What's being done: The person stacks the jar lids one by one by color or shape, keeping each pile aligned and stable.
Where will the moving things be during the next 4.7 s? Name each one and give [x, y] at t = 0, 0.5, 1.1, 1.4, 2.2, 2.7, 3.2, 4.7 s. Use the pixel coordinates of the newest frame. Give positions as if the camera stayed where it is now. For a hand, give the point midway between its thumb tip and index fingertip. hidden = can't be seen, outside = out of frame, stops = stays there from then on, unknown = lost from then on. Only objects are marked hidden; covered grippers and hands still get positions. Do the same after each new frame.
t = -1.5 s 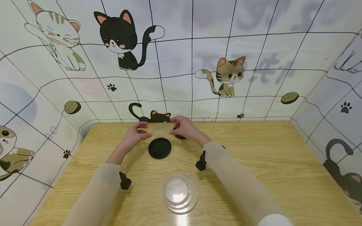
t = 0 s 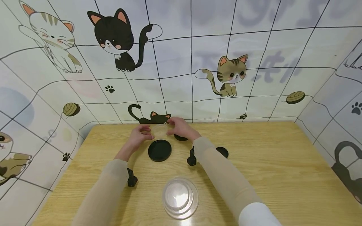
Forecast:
small clear plastic lid: [159, 132] [160, 131] [161, 131] [160, 130] [160, 132] [163, 142] [169, 160] [175, 192]
left hand: [154, 132] [156, 132] [157, 132] [157, 130] [156, 133] [158, 146] [163, 164] [170, 194]
right hand: [169, 128] [168, 129] [168, 130] [167, 129] [169, 132] [172, 142] [179, 160] [183, 192]

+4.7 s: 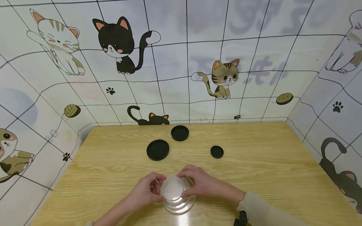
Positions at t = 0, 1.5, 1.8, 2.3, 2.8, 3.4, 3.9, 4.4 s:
left hand: [168, 190] [167, 184] [159, 166] [146, 147] [147, 146] [149, 148] [150, 151] [152, 155]
right hand: [180, 187] [179, 184] [177, 166] [170, 148] [169, 148] [169, 148] [168, 150] [168, 153]

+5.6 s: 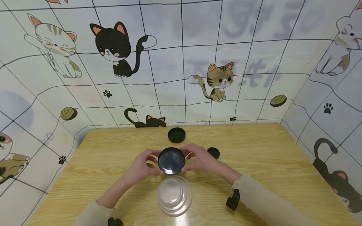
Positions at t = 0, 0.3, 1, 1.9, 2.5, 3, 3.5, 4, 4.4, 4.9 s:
large black lid: [171, 161] [182, 166] [205, 179] [219, 189] stops
left hand: [164, 162] [174, 168] [197, 181] [210, 190] [210, 191] [211, 190] [207, 179] [183, 147] [170, 132] [170, 129]
right hand: [182, 160] [192, 166] [216, 179] [229, 189] [230, 190] [230, 190] [232, 178] [220, 140] [196, 125] [186, 128]

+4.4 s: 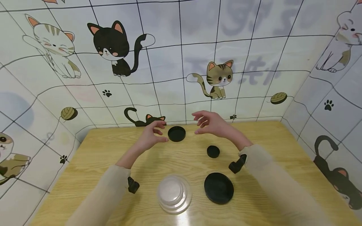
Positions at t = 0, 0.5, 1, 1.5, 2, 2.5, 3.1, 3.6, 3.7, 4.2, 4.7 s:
medium black lid: [176, 134] [176, 134] [176, 134] [176, 133] [177, 136] [179, 137] [191, 140] [200, 148] [202, 149] [210, 161] [217, 174]
left hand: [169, 131] [170, 128] [169, 132] [171, 132] [174, 137] [177, 138] [186, 142] [195, 149] [196, 151] [205, 162] [212, 175]
right hand: [196, 124] [186, 127] [186, 131] [185, 133] [184, 136] [186, 138] [198, 140] [209, 149] [211, 150] [220, 162] [225, 175]

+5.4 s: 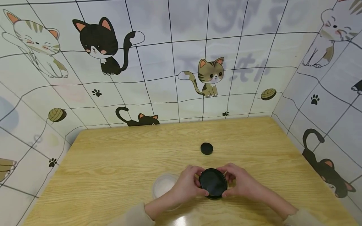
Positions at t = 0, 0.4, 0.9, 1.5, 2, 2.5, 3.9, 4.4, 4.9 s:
left hand: [209, 184] [209, 186] [208, 186] [206, 184] [208, 155] [207, 144] [205, 147] stops
right hand: [221, 183] [220, 184] [219, 183] [220, 182] [224, 158] [219, 144] [212, 147] stops

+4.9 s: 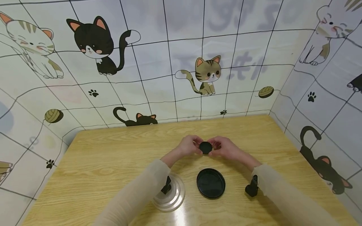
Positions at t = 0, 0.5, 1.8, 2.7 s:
small black lid: [205, 148] [210, 148] [208, 182] [207, 185]
left hand: [205, 149] [209, 149] [207, 184] [206, 187]
right hand: [210, 149] [216, 148] [212, 183] [211, 186]

